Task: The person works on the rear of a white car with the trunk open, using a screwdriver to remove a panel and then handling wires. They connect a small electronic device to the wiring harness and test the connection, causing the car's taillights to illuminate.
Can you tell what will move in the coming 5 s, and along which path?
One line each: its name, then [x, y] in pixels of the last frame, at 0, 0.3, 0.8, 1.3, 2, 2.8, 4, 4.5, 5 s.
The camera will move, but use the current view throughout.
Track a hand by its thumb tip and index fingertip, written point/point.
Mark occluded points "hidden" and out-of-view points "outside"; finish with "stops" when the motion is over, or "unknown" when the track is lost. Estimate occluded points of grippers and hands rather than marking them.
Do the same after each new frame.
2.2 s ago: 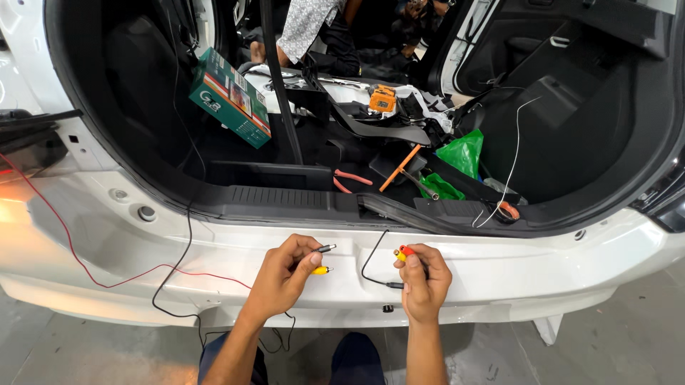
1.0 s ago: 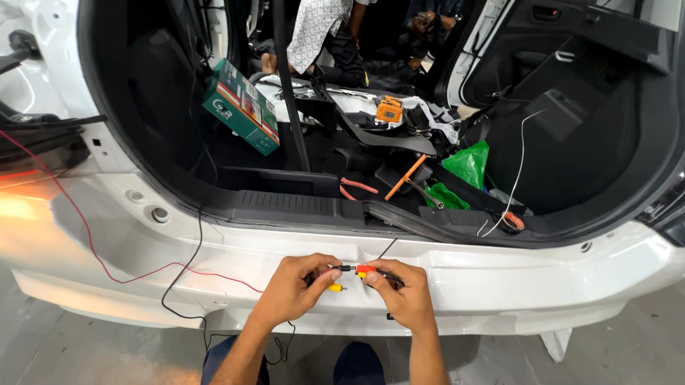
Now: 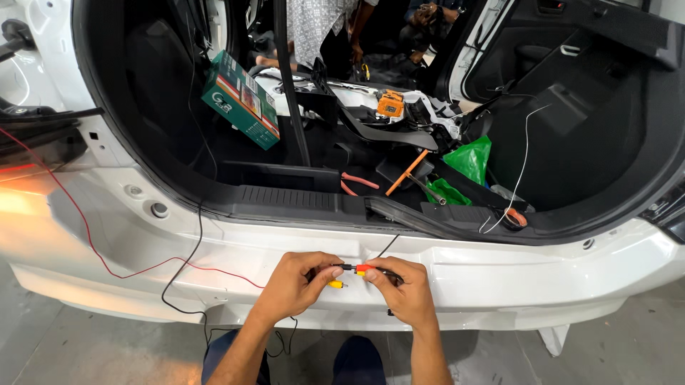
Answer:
camera cable with red and yellow sockets: [365, 271] [362, 269] [364, 270] [366, 272] [360, 272] [351, 275] [351, 281] [347, 283] [344, 287]
left hand: [339, 269]/[340, 263] [341, 268]/[338, 265] [346, 273]/[342, 267] [341, 280]/[345, 261] [341, 279]/[344, 260] [337, 277]/[337, 266] [335, 279]/[336, 273] [329, 282]/[334, 276] [329, 282]/[335, 271]
right hand: [368, 272]/[366, 264] [365, 272]/[365, 263] [363, 275]/[361, 263] [370, 276]/[369, 263] [359, 277]/[363, 258] [350, 280]/[349, 266] [348, 285]/[350, 273] stops

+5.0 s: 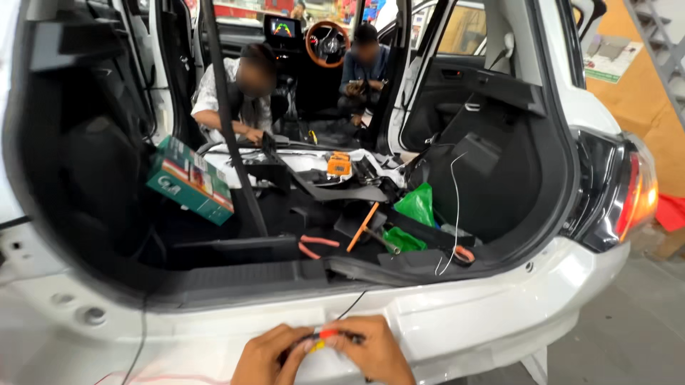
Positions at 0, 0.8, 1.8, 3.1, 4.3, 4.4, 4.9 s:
cable with black and yellow plugs: [312, 339] [323, 327] [318, 331] [312, 329] stops
camera cable with red and yellow sockets: [327, 337] [340, 323] [334, 328] [329, 328] stops
left hand: [311, 339]/[312, 326] [324, 328]/[323, 318] [320, 333]/[315, 331] [313, 332]/[311, 326] stops
right hand: [328, 336]/[327, 325] [341, 328]/[336, 318] [332, 332]/[330, 322] [328, 331]/[326, 321] [326, 330]/[325, 319] stops

